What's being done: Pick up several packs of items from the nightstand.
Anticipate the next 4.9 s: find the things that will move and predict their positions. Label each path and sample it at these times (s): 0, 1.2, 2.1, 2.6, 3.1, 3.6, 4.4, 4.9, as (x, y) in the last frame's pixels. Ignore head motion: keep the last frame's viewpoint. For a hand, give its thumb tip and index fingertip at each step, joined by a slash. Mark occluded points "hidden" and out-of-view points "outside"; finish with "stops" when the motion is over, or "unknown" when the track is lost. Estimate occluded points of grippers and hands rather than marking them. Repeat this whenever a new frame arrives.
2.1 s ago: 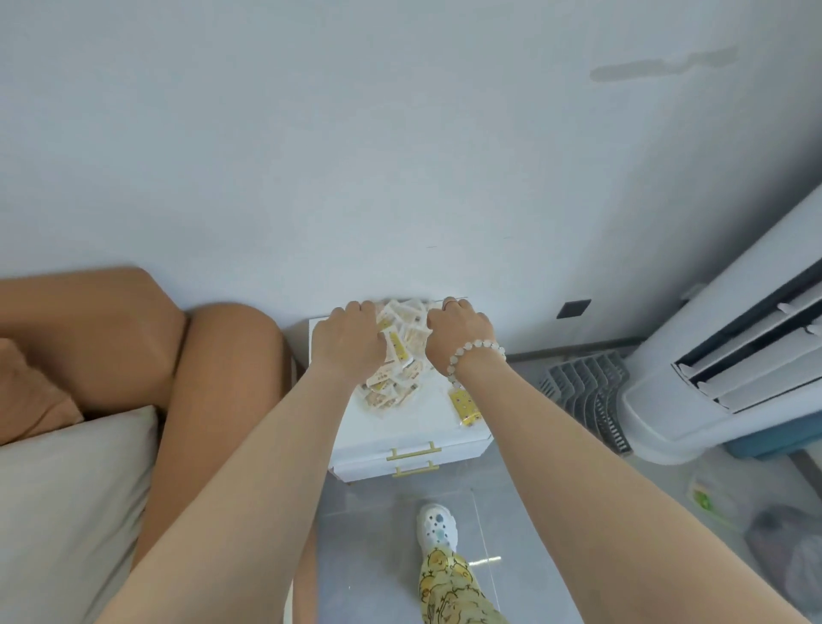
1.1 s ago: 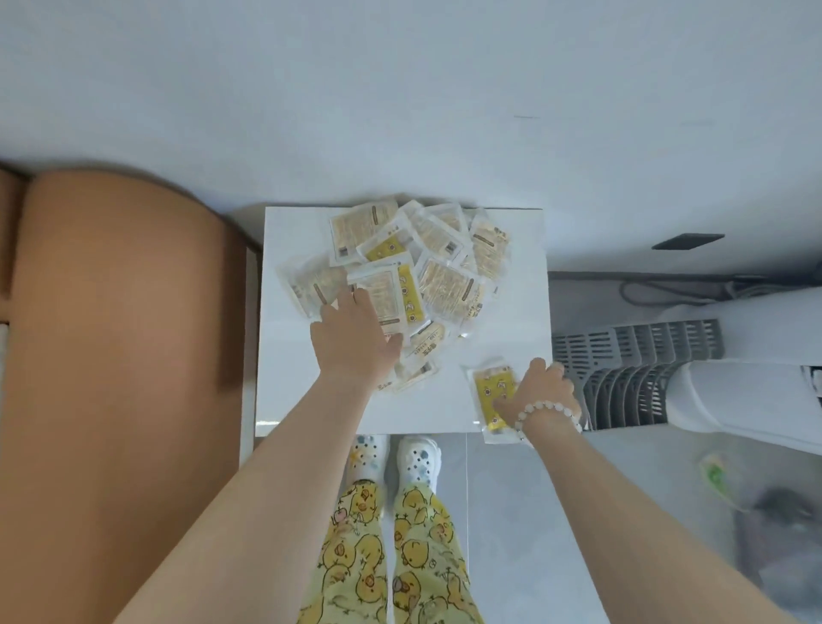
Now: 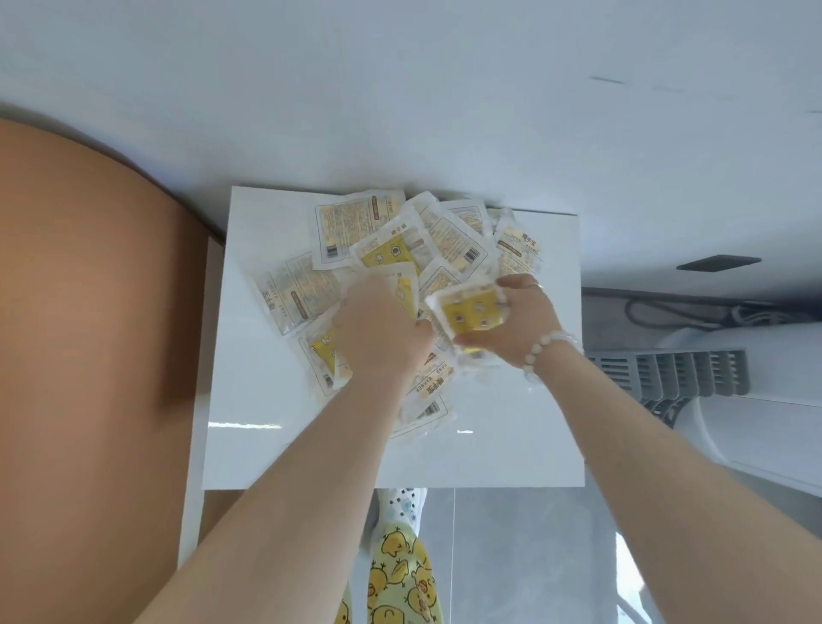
bunch of yellow-front packets: (470, 313) (462, 330) outside hidden hidden hidden hidden hidden
bunch of white printed packets: (389, 289) (361, 341) outside hidden hidden hidden hidden hidden
left hand: (419, 316)/(368, 280) (352, 341)/(359, 293) unknown
right hand: (453, 338)/(469, 310) (445, 345)/(473, 340) unknown

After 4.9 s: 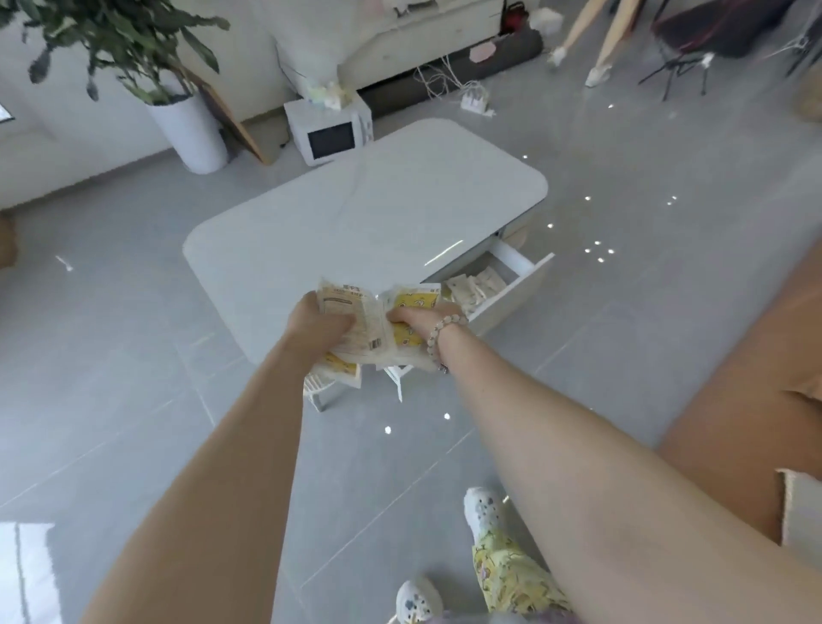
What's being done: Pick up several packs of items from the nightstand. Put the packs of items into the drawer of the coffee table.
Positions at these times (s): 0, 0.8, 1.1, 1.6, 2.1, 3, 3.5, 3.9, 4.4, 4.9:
bunch of yellow-front packets: (414, 322) (523, 232) (515, 222) (497, 182) (499, 234) (421, 316) (423, 332) (420, 323) (422, 302) (422, 302)
bunch of white printed packets: (349, 327) (497, 212) (488, 206) (464, 175) (468, 237) (409, 341) (411, 346) (410, 343) (414, 299) (420, 222)
left hand: (348, 315)/(340, 302) (474, 222)/(461, 214) (469, 217)/(457, 212) (459, 184)/(453, 184) (467, 231)/(463, 233) (412, 331)/(406, 326) (403, 332)/(399, 335) (403, 336)/(387, 338) (415, 286)/(405, 285) (357, 146)/(344, 137)
right hand: (383, 313)/(402, 323) (505, 217)/(514, 238) (496, 209)/(505, 229) (483, 174)/(493, 191) (486, 225)/(497, 239) (418, 317)/(425, 315) (419, 320)/(424, 323) (423, 319)/(422, 305) (424, 259)/(422, 260) (387, 117)/(376, 119)

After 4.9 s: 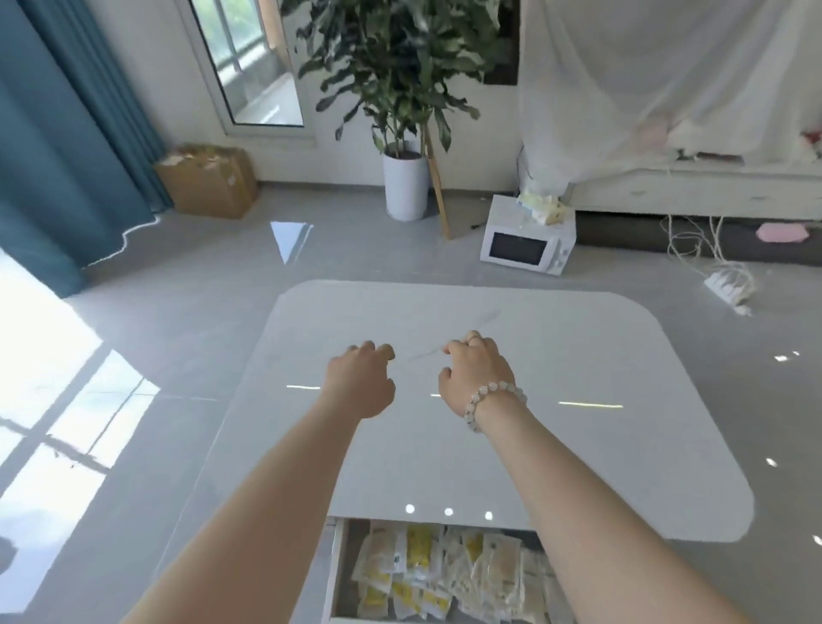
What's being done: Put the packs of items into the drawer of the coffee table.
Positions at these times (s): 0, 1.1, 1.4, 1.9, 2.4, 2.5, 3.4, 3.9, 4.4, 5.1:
left hand: (387, 368)/(390, 340) outside unknown
right hand: (450, 360)/(445, 344) outside unknown

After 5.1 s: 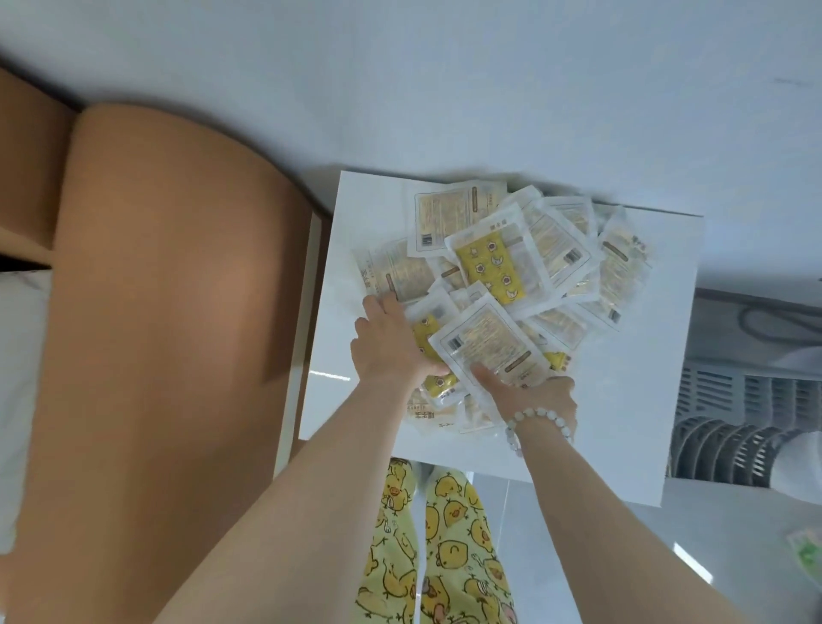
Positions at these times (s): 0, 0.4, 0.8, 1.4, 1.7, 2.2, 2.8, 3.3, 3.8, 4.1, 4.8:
small stack of yellow packets: (430, 337) (431, 344) (429, 352) (415, 346) (414, 316) (588, 114) hidden hidden hidden hidden hidden
small stack of beige-label packets: (491, 350) (491, 353) (519, 373) (511, 391) (558, 367) outside hidden hidden hidden hidden hidden
left hand: (449, 367)/(389, 298) (453, 373)/(398, 325) (443, 372)/(396, 340) (429, 354)/(394, 339) (429, 323)/(396, 314) (644, 138)/(532, 126) unknown
right hand: (475, 359)/(545, 390) (483, 369)/(518, 396) (508, 397)/(539, 404) (527, 395)/(535, 399) (544, 402)/(556, 404) outside unknown

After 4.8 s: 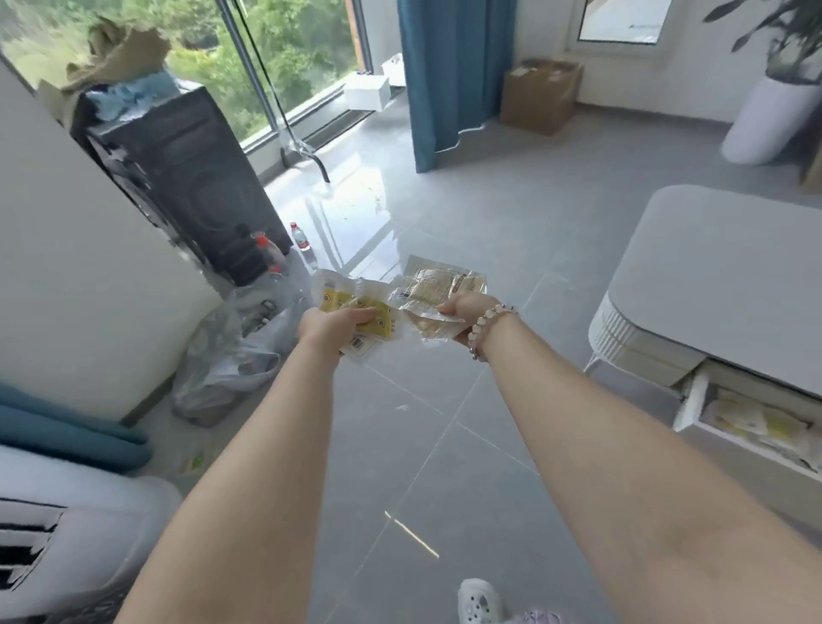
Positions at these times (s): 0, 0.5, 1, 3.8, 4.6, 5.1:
small stack of yellow packets: (357, 313) (546, 269) (686, 257) outside outside outside
small stack of beige-label packets: (438, 296) (626, 283) (772, 294) hidden outside outside
left hand: (380, 307)/(351, 312) (567, 277)/(541, 270) (705, 268)/(687, 260) outside outside outside
right hand: (443, 315)/(439, 313) (620, 301)/(620, 304) (759, 310)/(786, 307) unknown

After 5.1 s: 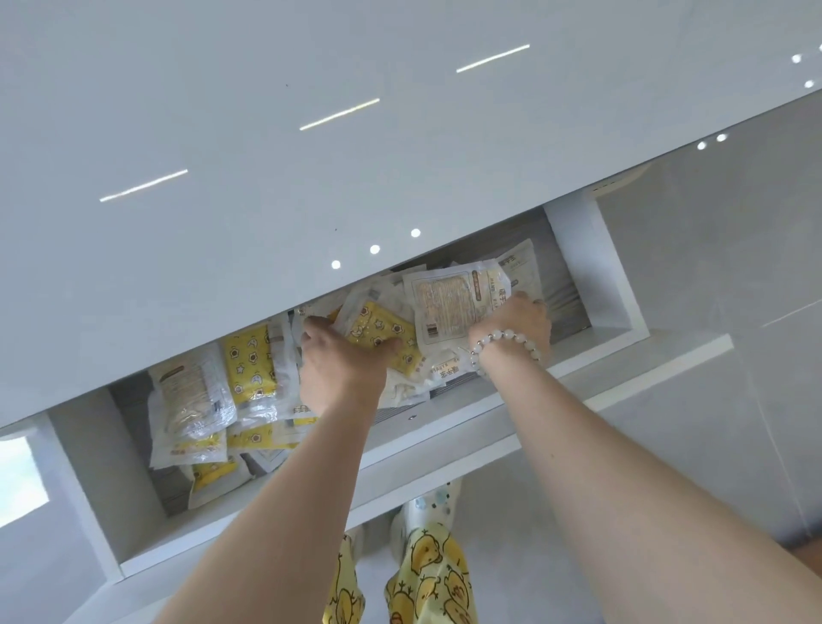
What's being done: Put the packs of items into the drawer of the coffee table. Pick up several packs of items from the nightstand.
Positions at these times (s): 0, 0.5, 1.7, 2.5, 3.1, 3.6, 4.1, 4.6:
left hand: (402, 335)/(329, 327) (365, 372)/(323, 324) unknown
right hand: (487, 331)/(514, 307) (477, 315)/(523, 267) unknown

